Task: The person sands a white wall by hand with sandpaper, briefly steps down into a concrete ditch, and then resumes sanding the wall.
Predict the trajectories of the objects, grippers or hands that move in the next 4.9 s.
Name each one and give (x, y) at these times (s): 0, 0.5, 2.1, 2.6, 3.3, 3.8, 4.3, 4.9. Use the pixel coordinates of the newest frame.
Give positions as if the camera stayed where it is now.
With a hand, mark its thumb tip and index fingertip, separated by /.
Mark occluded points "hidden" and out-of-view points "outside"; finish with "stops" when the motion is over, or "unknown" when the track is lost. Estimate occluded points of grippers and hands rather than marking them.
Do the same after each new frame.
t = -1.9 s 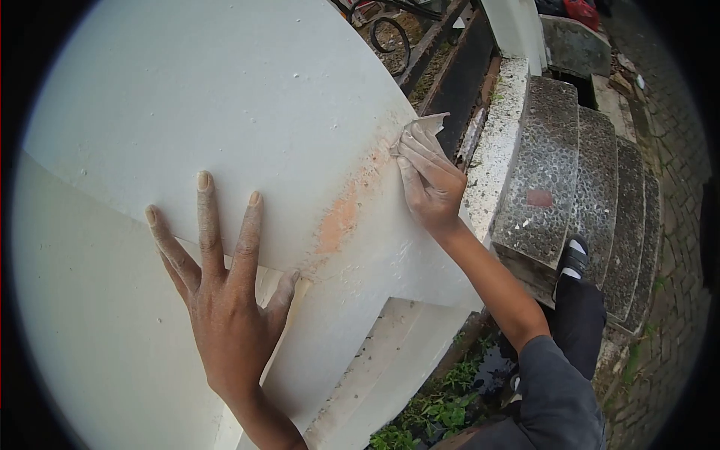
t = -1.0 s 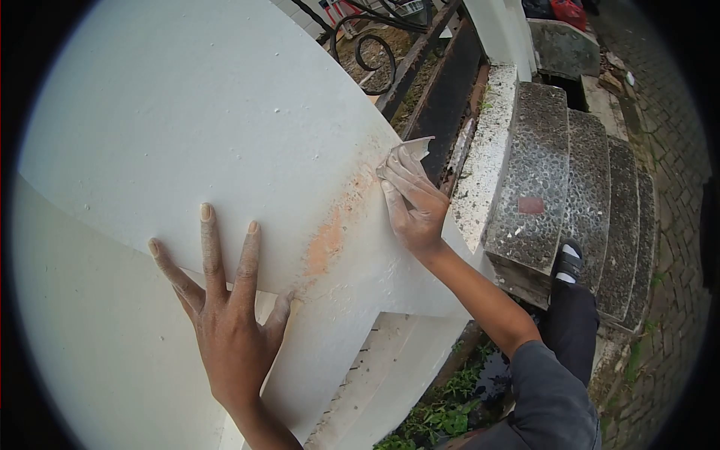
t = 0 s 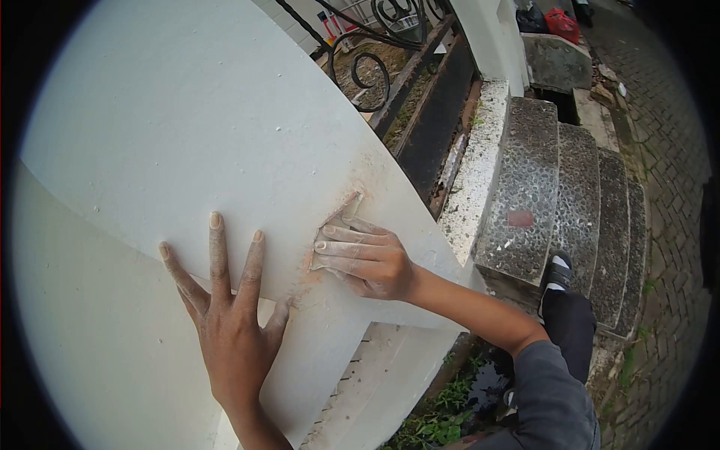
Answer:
folded piece of sandpaper: (340, 218) (364, 175) hidden hidden hidden hidden (367, 192) (329, 232)
right hand: (338, 255)/(327, 252) (343, 214)/(338, 204) unknown

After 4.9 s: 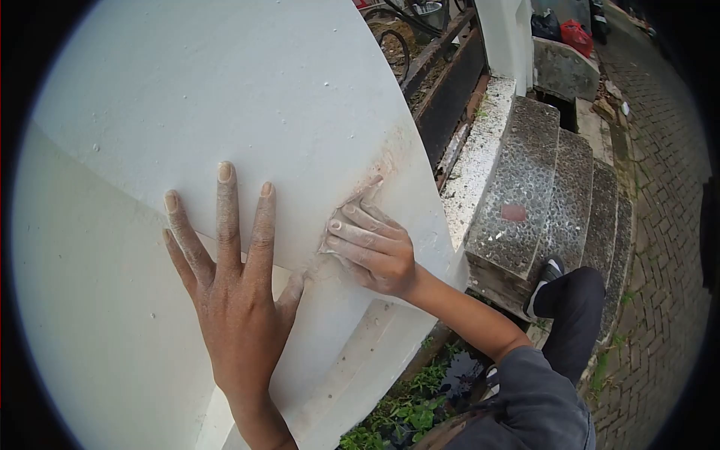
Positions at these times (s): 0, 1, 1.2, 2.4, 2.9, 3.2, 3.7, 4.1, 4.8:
folded piece of sandpaper: (356, 200) (398, 150) (332, 226) (356, 195) (352, 201) (325, 232) (386, 163) (328, 226) (361, 188)
left hand: (281, 285)/(272, 194) (218, 296)/(259, 197) (220, 295)/(260, 195) (220, 296)/(266, 195) (223, 298)/(269, 196) (223, 298)/(268, 196) (223, 290)/(267, 193) (226, 289)/(268, 196) (231, 281)/(273, 195)
right hand: (352, 223)/(346, 211) (357, 211)/(352, 197) (325, 254)/(319, 243) (341, 229)/(334, 217) (341, 234)/(335, 222) (335, 243)/(326, 231) (341, 223)/(333, 210) (329, 252)/(320, 239) (361, 202)/(353, 192)

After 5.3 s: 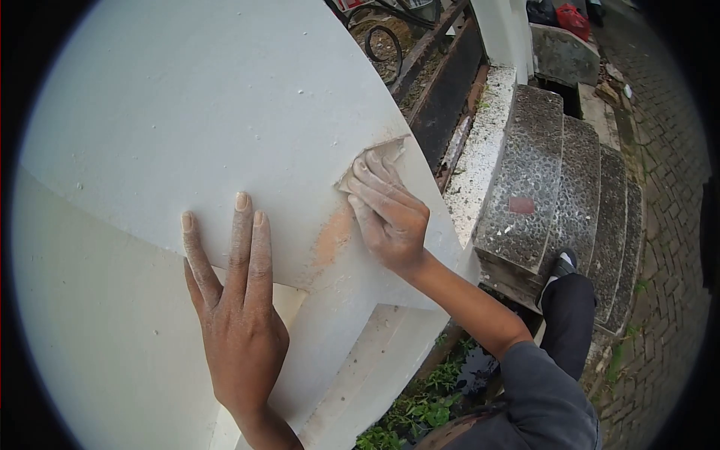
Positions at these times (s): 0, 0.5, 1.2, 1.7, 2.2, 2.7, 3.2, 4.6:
folded piece of sandpaper: (378, 156) (380, 180) (396, 166) (363, 228) (397, 178) (338, 262) (406, 146) (545, 332)
right hand: (348, 215)/(342, 202) (373, 204)/(369, 194) (380, 208)/(377, 201) (362, 247)/(356, 238) (377, 224)/(374, 215) (346, 278)/(339, 270) (386, 181)/(382, 172) (546, 322)/(542, 316)

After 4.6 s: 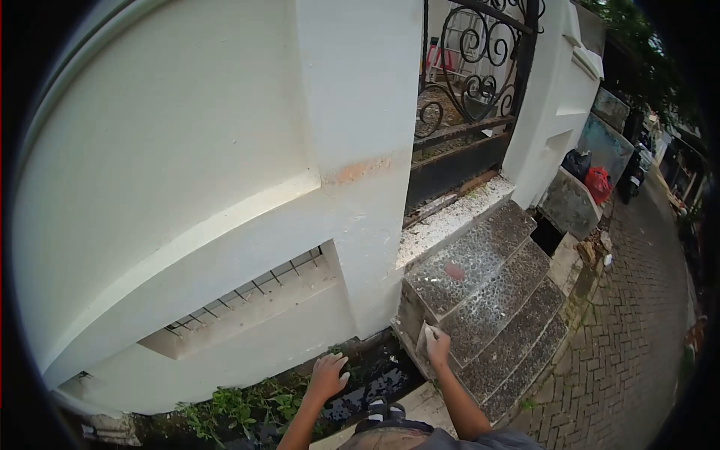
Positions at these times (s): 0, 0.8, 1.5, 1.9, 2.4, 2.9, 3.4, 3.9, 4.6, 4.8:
folded piece of sandpaper: (426, 337) hidden hidden (488, 398) hidden hidden hidden hidden hidden hidden
left hand: (345, 376)/(343, 360) (367, 444)/(358, 444) outside (366, 448)/outside (232, 371)/(234, 364) (291, 311)/(285, 308) (294, 316)/(284, 309) stops
right hand: (430, 328)/(429, 326) (464, 435)/(467, 436) (461, 416)/(463, 415) (483, 396)/(483, 395) (445, 423)/(446, 424) (458, 430)/(463, 432) (450, 414)/(452, 416) (454, 417)/(456, 417) (448, 418)/(452, 418) (447, 410)/(450, 412)

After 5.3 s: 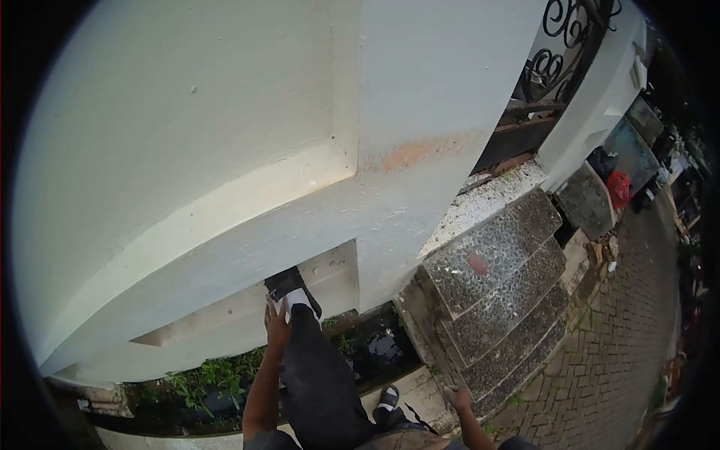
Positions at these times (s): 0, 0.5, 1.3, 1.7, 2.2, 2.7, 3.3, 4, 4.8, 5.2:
folded piece of sandpaper: (451, 395) (456, 297) (398, 162) (466, 144) (402, 148) (417, 148) (390, 159) (421, 152) (389, 159) (450, 146)
left hand: (291, 319)/(285, 299) (285, 315)/(277, 310) (375, 117)/(414, 98) (364, 117)/(406, 103) (344, 128)/(388, 109) (351, 141)/(383, 115) (333, 141)/(384, 117) (321, 139)/(378, 123) (332, 135)/(377, 126) (330, 133)/(376, 127)
right hand: (444, 389)/(448, 389) (469, 294)/(465, 284) (384, 174)/(387, 162) (413, 160)/(418, 147) (424, 152)/(432, 138) (375, 175)/(378, 159) (382, 169)/(383, 156) (399, 168)/(403, 152) (381, 169)/(386, 155) (423, 162)/(427, 150)

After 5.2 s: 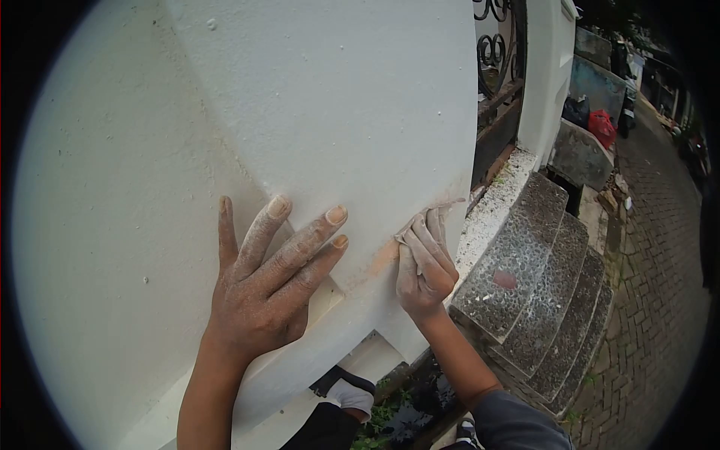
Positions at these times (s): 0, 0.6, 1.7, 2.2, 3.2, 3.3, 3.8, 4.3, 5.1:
folded piece of sandpaper: (431, 214) (447, 201) (395, 240) (466, 187) (433, 227) (402, 259) (449, 222) (390, 266) (370, 281)
left hand: (295, 273)/(339, 251) (303, 274)/(339, 254) (302, 275)/(329, 249) (315, 271)/(330, 245) (321, 265)/(330, 241) (318, 267)/(328, 244) (324, 268)/(345, 247) unknown
right hand: (409, 244)/(408, 229) (398, 240)/(399, 225) (394, 258)/(393, 245) (424, 226)/(426, 211) (410, 252)/(412, 241) (404, 268)/(402, 258) (404, 259)/(405, 248) (389, 275)/(387, 264) (344, 320)/(338, 310)

